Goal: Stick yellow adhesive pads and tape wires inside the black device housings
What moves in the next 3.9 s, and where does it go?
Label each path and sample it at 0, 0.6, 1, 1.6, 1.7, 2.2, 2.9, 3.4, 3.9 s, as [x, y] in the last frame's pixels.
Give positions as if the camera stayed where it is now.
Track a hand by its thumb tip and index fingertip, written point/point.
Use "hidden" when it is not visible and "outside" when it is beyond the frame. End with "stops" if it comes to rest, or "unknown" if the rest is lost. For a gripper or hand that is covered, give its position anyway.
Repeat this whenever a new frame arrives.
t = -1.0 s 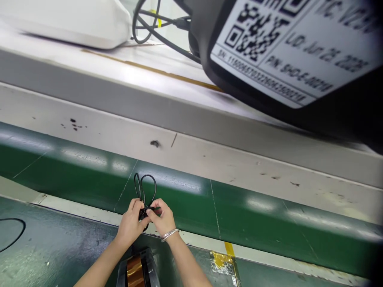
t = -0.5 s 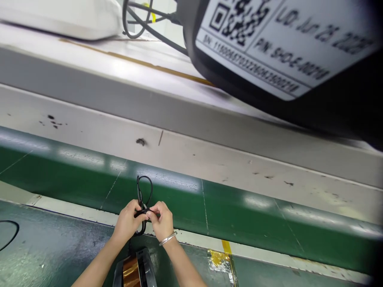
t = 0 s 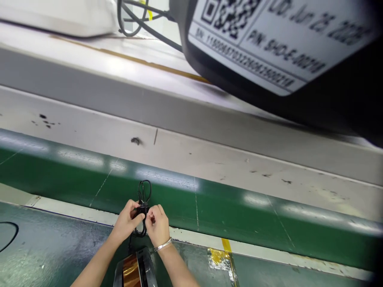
coiled black power cable: [142, 210] [143, 209] [142, 208] [139, 211] [135, 211] [130, 209] [125, 215] [122, 229] [95, 243]
left hand: [143, 212]/[141, 208] [146, 212]/[143, 209] [143, 209]/[142, 206] [140, 211]/[140, 209] [136, 211]/[135, 208] [134, 216]/[132, 209] [124, 207]/[123, 211] [118, 217]/[121, 219] [82, 249]/[95, 240]
right hand: [146, 211]/[148, 216] [146, 210]/[149, 213] [145, 210]/[147, 209] [147, 214]/[149, 222] [146, 213]/[146, 219] [162, 242]/[163, 249] outside outside outside

